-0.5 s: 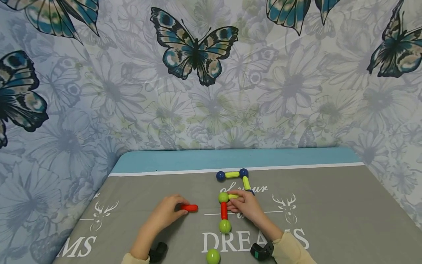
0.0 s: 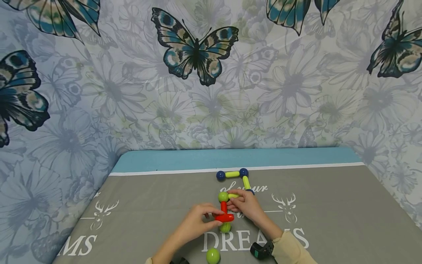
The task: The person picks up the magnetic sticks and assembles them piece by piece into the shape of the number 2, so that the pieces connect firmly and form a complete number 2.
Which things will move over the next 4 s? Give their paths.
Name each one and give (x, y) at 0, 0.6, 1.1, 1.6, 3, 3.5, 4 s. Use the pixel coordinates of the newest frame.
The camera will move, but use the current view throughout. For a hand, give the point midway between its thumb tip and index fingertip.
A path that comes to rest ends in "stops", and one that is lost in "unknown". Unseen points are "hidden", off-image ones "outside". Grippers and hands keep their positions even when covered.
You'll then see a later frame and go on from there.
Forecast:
red magnetic stick: (225, 218) (239, 226) (239, 228) (240, 230) (234, 225) (238, 224) (238, 223)
green magnetic ball: (213, 256) (213, 256) (213, 256) (213, 256) (242, 230) (253, 219) (252, 222)
left hand: (218, 219) (232, 227) (232, 228) (233, 230) (232, 225) stops
right hand: (223, 196) (223, 196) (224, 196) (234, 203) (232, 232) (245, 218) (245, 220)

